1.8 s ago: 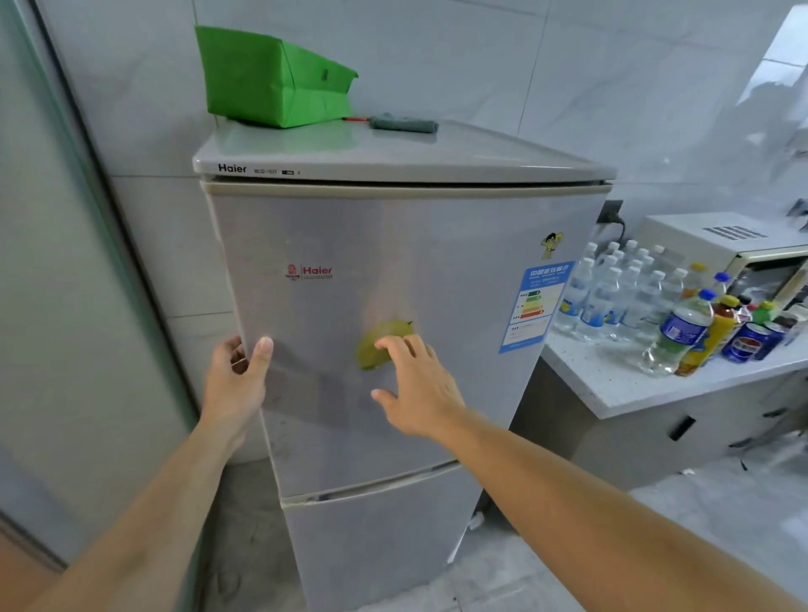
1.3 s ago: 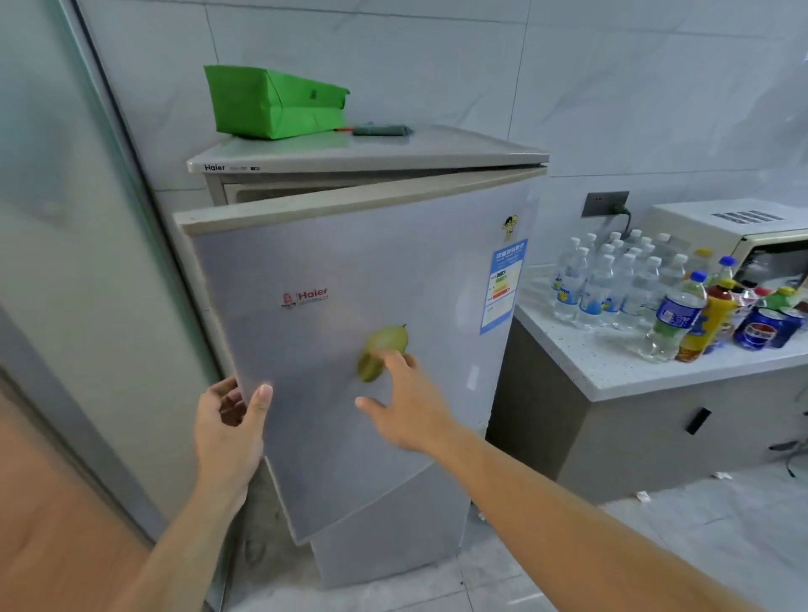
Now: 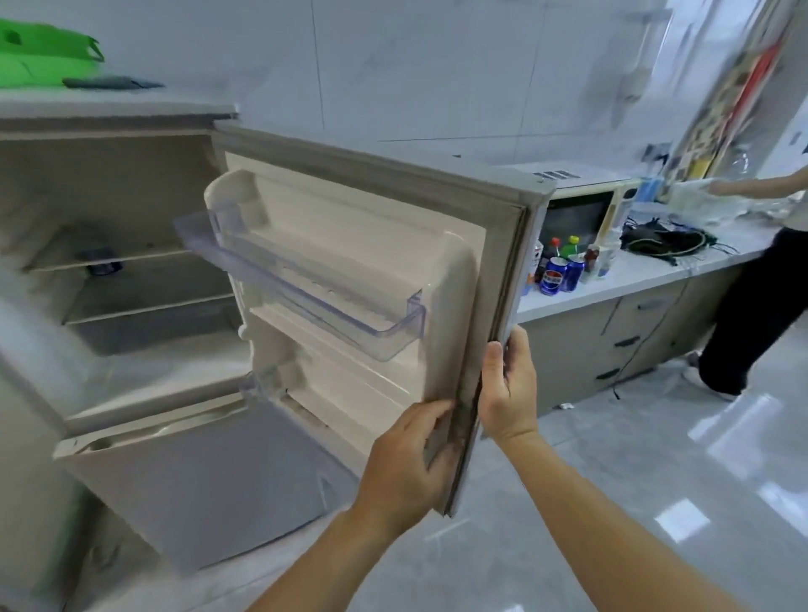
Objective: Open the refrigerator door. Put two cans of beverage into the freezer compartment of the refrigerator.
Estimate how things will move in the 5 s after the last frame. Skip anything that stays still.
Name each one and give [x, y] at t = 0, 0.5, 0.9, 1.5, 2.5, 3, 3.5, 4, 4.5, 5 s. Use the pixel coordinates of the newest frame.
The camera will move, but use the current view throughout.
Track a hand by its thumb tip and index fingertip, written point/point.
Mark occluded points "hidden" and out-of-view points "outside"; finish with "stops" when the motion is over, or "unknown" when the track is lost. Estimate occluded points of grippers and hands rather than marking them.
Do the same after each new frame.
upper refrigerator door: [366, 309] [385, 271] [385, 257] [359, 259] [349, 311] stops
blue Pepsi can: [552, 275] [552, 275] [552, 275] [552, 275] [552, 275] [552, 273] [561, 274] [544, 330] [542, 492] outside
blue Pepsi can: [572, 273] [572, 273] [572, 273] [572, 273] [572, 273] [575, 267] [580, 268] [558, 297] [535, 420] [411, 548]
left hand: [461, 435]/[459, 400] [508, 355]/[491, 312] [517, 308]/[490, 273] [503, 292]/[488, 279] [564, 298]/[552, 289] [570, 279]/[548, 269] [575, 276]/[557, 264] [558, 322]/[534, 322] [563, 470]/[519, 483] outside
right hand: [493, 337]/[488, 347] [531, 257]/[513, 273] [507, 225]/[500, 240] [498, 224]/[495, 221] [593, 305]/[595, 307] [570, 273]/[578, 262] [571, 276]/[579, 265] [554, 304]/[549, 290] [538, 440]/[514, 405] [412, 582]/[381, 524]

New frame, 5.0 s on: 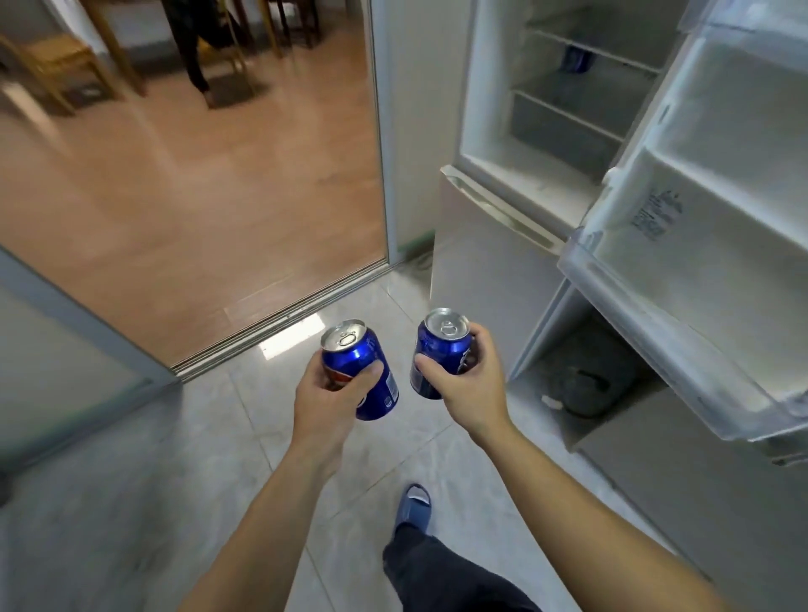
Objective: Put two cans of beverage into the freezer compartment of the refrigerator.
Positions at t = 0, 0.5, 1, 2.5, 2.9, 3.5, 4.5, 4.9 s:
blue Pepsi can: [359, 368] [344, 215] [390, 124] [480, 64] [483, 60] [512, 68] [548, 69] [549, 65]
blue Pepsi can: [441, 352] [408, 199] [454, 138] hidden [548, 33] [548, 33] hidden hidden
left hand: [379, 369]/[354, 342] [359, 215]/[345, 197] [401, 124]/[400, 111] [492, 71]/[483, 55] [495, 58]/[490, 55] [520, 62]/[521, 60] [447, 111]/[449, 94] [424, 120]/[428, 112]
right hand: [416, 360]/[450, 322] [388, 205]/[419, 184] [439, 147]/[473, 128] unknown

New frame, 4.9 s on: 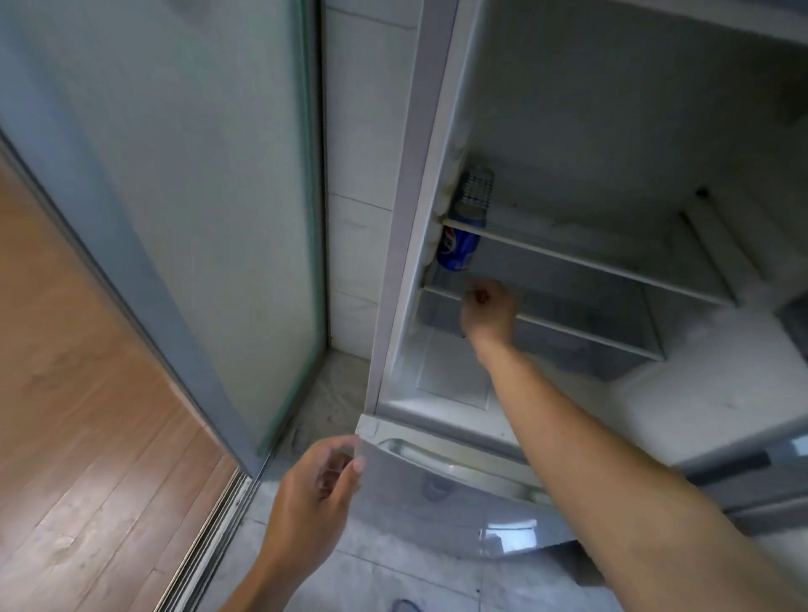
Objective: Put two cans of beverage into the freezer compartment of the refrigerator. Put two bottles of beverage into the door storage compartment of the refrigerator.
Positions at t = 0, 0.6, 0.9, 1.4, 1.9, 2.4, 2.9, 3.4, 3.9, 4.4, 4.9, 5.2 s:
left hand: [359, 466]/[361, 449] [403, 582]/[409, 579] outside outside outside outside outside outside outside outside outside outside
right hand: [472, 294]/[462, 291] outside outside outside outside outside outside outside outside outside outside outside

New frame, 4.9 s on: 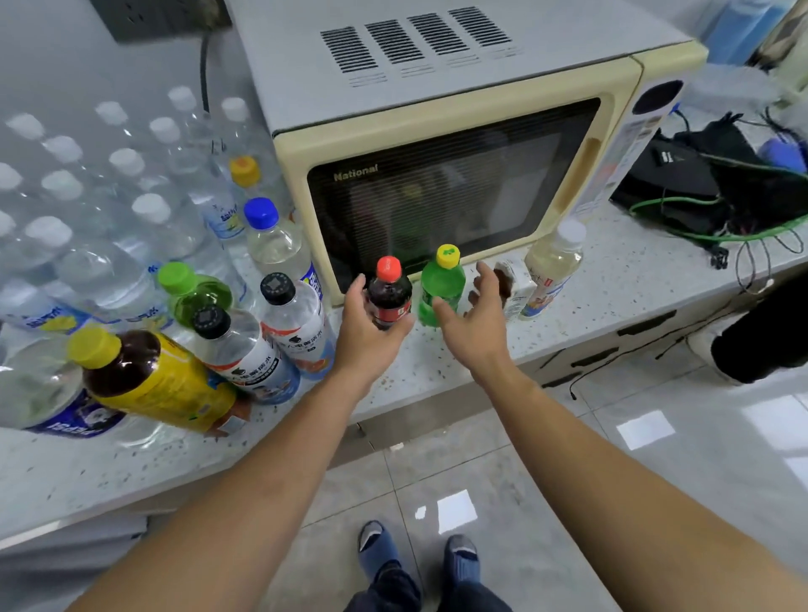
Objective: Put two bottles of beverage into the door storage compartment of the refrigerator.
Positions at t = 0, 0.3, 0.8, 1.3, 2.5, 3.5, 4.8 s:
small cola bottle with red cap: [388, 295] [388, 292] [378, 322] [319, 498] outside outside outside
small green bottle with yellow cap: [441, 286] [442, 283] [446, 301] [399, 413] outside outside outside
left hand: [414, 320]/[366, 278] [414, 311]/[379, 272] [411, 333]/[380, 307] [330, 492]/[306, 469] unknown
right hand: [434, 299]/[477, 264] [419, 295]/[451, 256] [424, 309]/[447, 278] [387, 422]/[397, 391] outside outside outside

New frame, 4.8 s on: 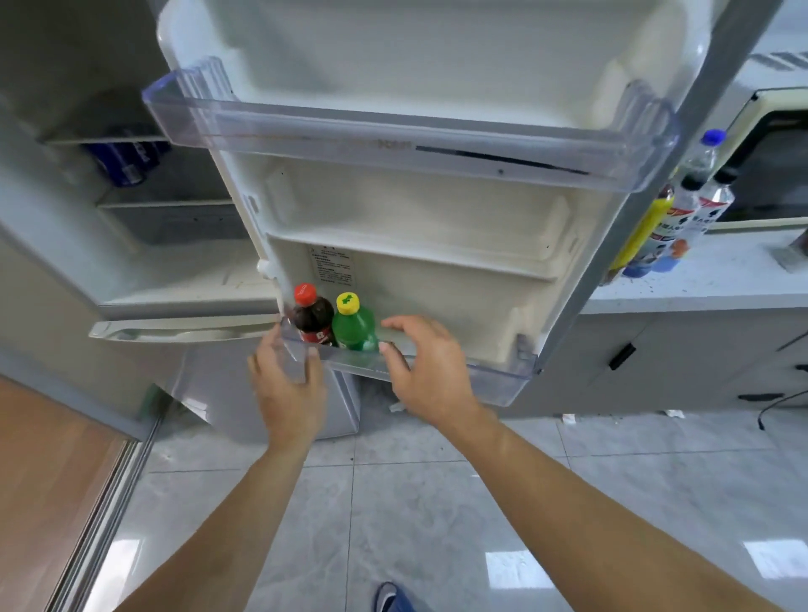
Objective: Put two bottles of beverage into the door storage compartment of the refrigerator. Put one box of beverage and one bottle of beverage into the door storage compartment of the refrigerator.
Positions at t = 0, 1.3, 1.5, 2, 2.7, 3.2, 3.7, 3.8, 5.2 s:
small white and brown drink carton: [795, 251] [795, 251] [795, 251] [795, 251] [795, 251] [795, 251] [802, 242] [795, 247] [541, 498]
pale drink bottle with white cap: outside outside outside outside outside outside outside outside [592, 418]
left hand: [312, 351]/[279, 329] [518, 520]/[516, 520] [572, 495]/[569, 490] [626, 448]/[616, 450] [720, 345]/[720, 344] outside/[798, 220] outside outside [563, 482]/[541, 477]
right hand: [385, 344]/[387, 323] outside outside outside outside outside outside outside [619, 436]/[597, 397]

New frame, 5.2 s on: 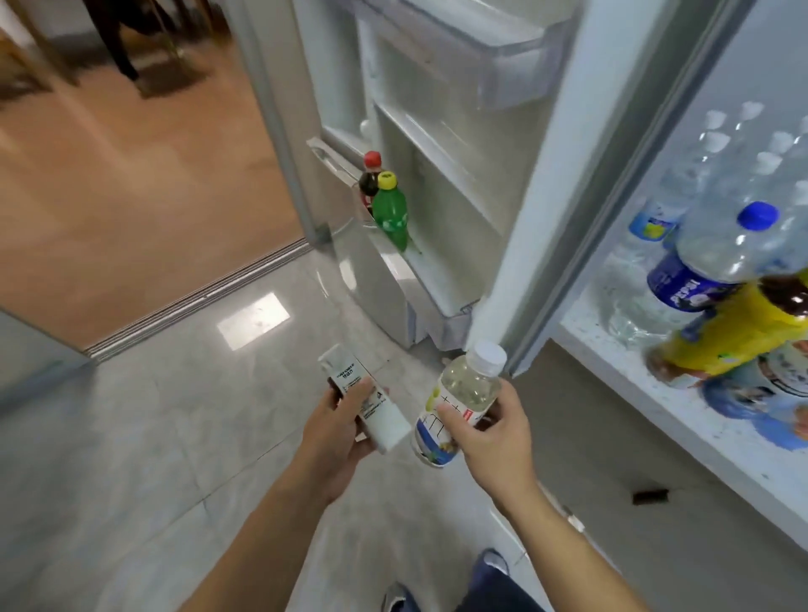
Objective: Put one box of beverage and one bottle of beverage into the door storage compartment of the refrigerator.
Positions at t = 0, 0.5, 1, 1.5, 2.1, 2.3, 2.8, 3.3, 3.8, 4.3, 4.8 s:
small white and brown drink carton: [365, 397] [318, 287] [350, 227] [354, 204] [379, 195] [387, 189] [419, 228] [417, 241] [415, 239] stops
pale drink bottle with white cap: [458, 404] [383, 304] [397, 223] [448, 245] [452, 268] stops
left hand: [369, 386]/[371, 379] [322, 281]/[324, 275] [351, 220]/[356, 213] [358, 204]/[355, 179] [375, 167]/[376, 161] [391, 175]/[390, 148] [422, 217]/[440, 206] [415, 224]/[440, 216] [411, 229]/[441, 213] [393, 251]/[407, 243] [448, 385]/[454, 392]
right hand: [440, 412]/[465, 381] [358, 311]/[390, 272] [363, 214]/[408, 191] [414, 245]/[452, 216] [429, 264]/[465, 250] [431, 265]/[464, 245] [435, 267]/[474, 249] [443, 268]/[479, 244] [445, 270]/[478, 241] [441, 286]/[454, 275] [518, 501]/[524, 495]

